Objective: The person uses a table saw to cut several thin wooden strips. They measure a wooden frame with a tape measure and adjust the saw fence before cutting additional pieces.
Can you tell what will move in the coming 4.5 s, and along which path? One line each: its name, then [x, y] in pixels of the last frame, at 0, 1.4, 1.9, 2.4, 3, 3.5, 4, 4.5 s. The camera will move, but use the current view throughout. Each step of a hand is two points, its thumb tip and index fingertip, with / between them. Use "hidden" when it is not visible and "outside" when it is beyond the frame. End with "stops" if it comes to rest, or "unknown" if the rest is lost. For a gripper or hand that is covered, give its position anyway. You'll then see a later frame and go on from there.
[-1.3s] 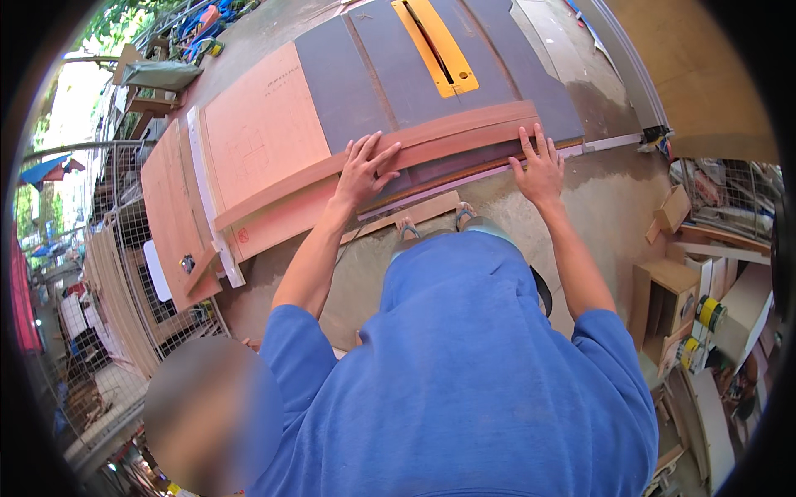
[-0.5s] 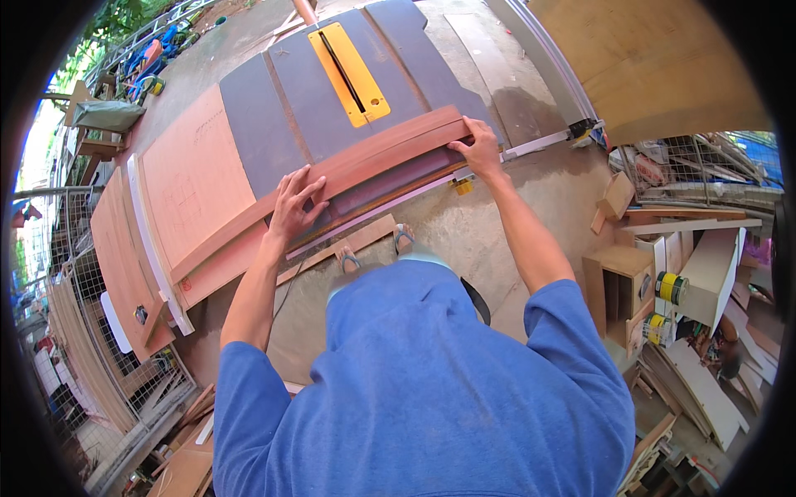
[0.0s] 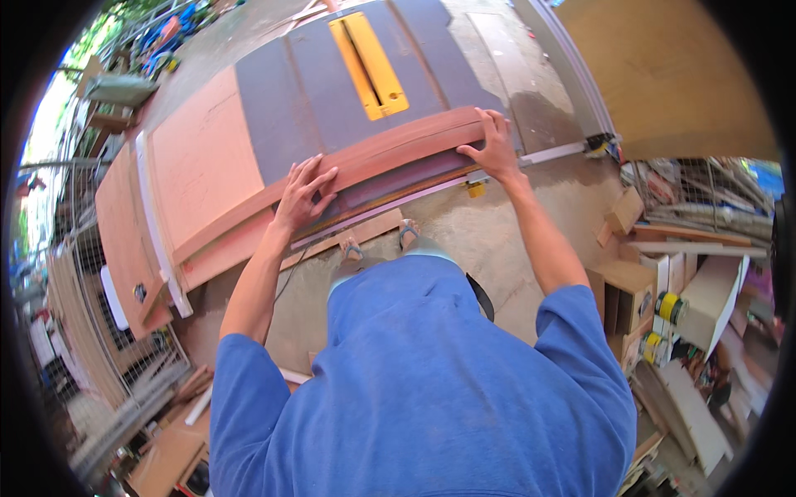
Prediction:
long reddish wooden strip: [321, 165] [304, 177] stops
short reddish wooden strip: [404, 152] [382, 162] stops
orange pencil: hidden hidden hidden [116, 442] [344, 162] [337, 166] stops
left hand: [332, 194]/[337, 168] [249, 217]/[243, 213] unknown
right hand: [461, 148]/[476, 111] [397, 188]/[396, 181] [341, 215]/[341, 212] [287, 276]/[278, 262] [330, 170]/[334, 168] [327, 172]/[333, 169] stops

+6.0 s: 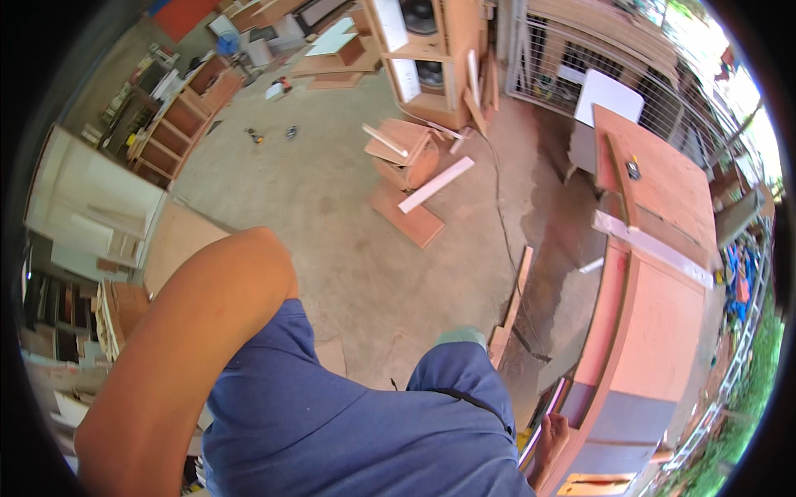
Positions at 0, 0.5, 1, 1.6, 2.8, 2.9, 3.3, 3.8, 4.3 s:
long reddish wooden strip: [606, 379] [606, 379] [606, 379] [606, 379] [580, 425] [578, 424] [569, 455] [575, 458] [579, 460]
short reddish wooden strip: [560, 466] [560, 466] [552, 473] [545, 471] [671, 296] stops
right hand: [548, 416]/[550, 417] [536, 437]/[543, 439] [534, 458]/[555, 464] [532, 454]/[548, 457] [533, 484]/outside [531, 488]/outside [536, 495]/outside outside outside

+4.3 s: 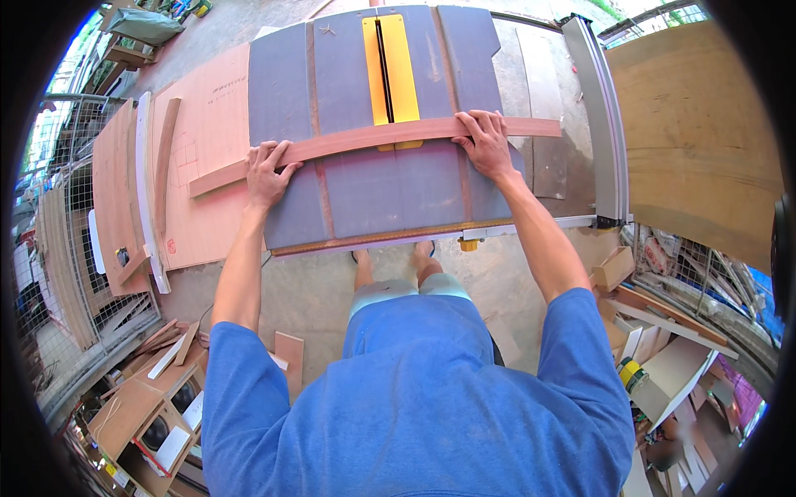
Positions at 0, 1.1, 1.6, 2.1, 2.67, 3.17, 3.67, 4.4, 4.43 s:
long reddish wooden strip: [376, 135] [375, 128] [374, 123] [375, 120] [375, 117] [374, 114] [373, 111] stops
left hand: [299, 164]/[287, 142] [297, 155]/[286, 133] [298, 150]/[287, 130] [296, 149]/[286, 128] [296, 146]/[286, 125] [296, 142]/[285, 121] [296, 139]/[285, 119] stops
right hand: [454, 138]/[460, 114] [452, 130]/[458, 106] [452, 125]/[457, 101] [450, 123]/[457, 99] [450, 119]/[455, 96] [449, 116]/[455, 94] [448, 113]/[454, 90] stops

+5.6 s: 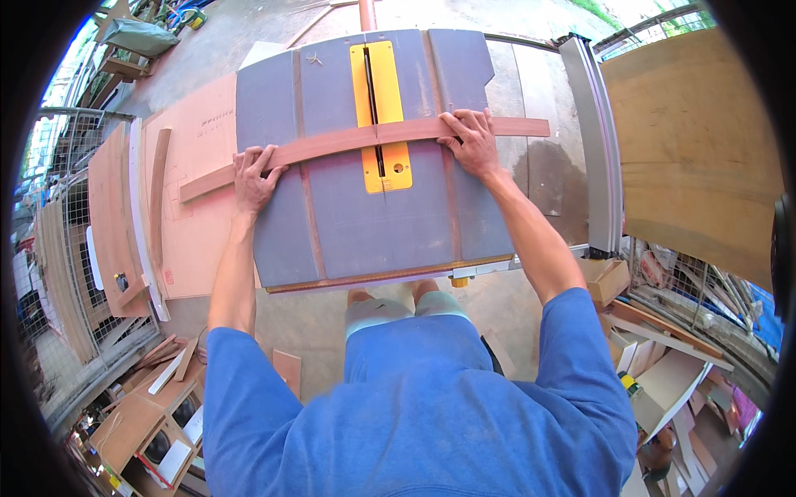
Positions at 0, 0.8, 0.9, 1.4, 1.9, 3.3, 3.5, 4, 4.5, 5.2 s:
long reddish wooden strip: [363, 137] [371, 225] [358, 226] [370, 226] [373, 213] [367, 167] [366, 164] [363, 163] [279, 176] [251, 224]
short reddish wooden strip: hidden hidden hidden hidden hidden hidden hidden hidden [472, 150] [466, 247]
left hand: [287, 166]/[276, 145] [316, 246]/[298, 223] [320, 244]/[303, 221] [303, 228]/[296, 219] [304, 231]/[296, 209] [302, 189]/[288, 168] [302, 187]/[288, 166] unknown
right hand: [439, 141]/[443, 115] [457, 229]/[460, 201] [458, 227]/[459, 200] [459, 214]/[464, 206] [457, 216]/[457, 190] [441, 171]/[445, 146] [441, 169]/[445, 144] [440, 165]/[443, 141] [440, 160]/[443, 136] [460, 250]/[458, 225]

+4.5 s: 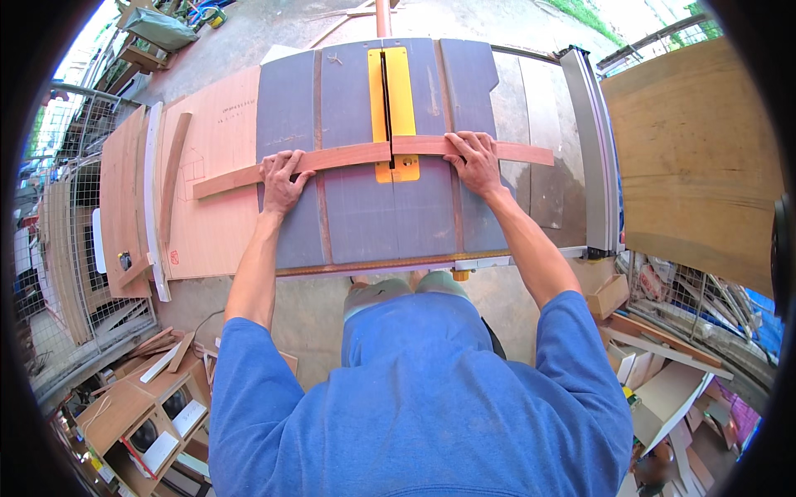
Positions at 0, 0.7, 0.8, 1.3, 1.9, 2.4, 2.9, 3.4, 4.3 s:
long reddish wooden strip: [292, 165] [260, 211] [253, 211] [190, 179] stops
short reddish wooden strip: [170, 175] [170, 175] [170, 175] [170, 175] [170, 175] [168, 179] [118, 271] [140, 277] [229, 160]
short reddish wooden strip: [475, 148] [467, 238] [439, 245] [269, 210] [168, 176] [170, 180] [119, 267] [142, 272] [212, 166]
short reddish wooden strip: [134, 272] [134, 272] [134, 272] [134, 272] [134, 272] [134, 272] [134, 272] [141, 282] [209, 167]
left hand: [312, 173]/[300, 151] [283, 219]/[275, 198] [276, 214]/[265, 197] [222, 155]/[212, 149] [177, 201]/[161, 185] [180, 210]/[167, 202] [133, 263]/[130, 280] [146, 247]/[148, 267] [224, 208]/[200, 185]
right hand: [445, 157]/[449, 135] [462, 240]/[460, 216] [443, 252]/[441, 225] [248, 190]/[263, 180] [260, 245]/[273, 222] [285, 265]/[283, 246] [287, 267]/[284, 248] [286, 268]/[282, 249] [384, 275]/[379, 271]

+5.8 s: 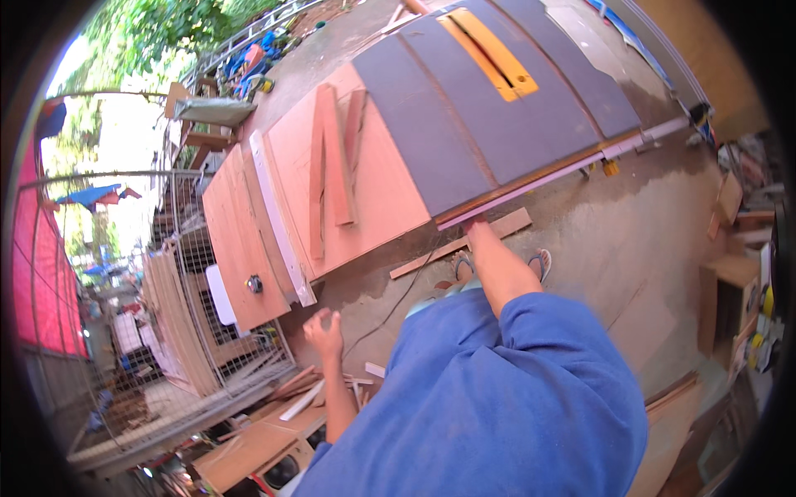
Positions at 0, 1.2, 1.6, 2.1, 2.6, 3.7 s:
long reddish wooden strip: [317, 174] [247, 229] [254, 238] [259, 220] stops
aluminium table saw fence: [665, 56] [665, 56] [665, 56] [642, 30] [643, 33] [641, 22]
left hand: [338, 316]/[328, 312] [275, 257]/[264, 254] [295, 240]/[283, 245] [354, 294]/[343, 298] [386, 297]/[376, 298] [412, 312]/[403, 313]
right hand: [464, 182]/[458, 184] [561, 275]/[559, 282] [655, 183]/[646, 188] [688, 81]/[696, 96] [688, 85]/[689, 97] [652, 94]/[649, 88]

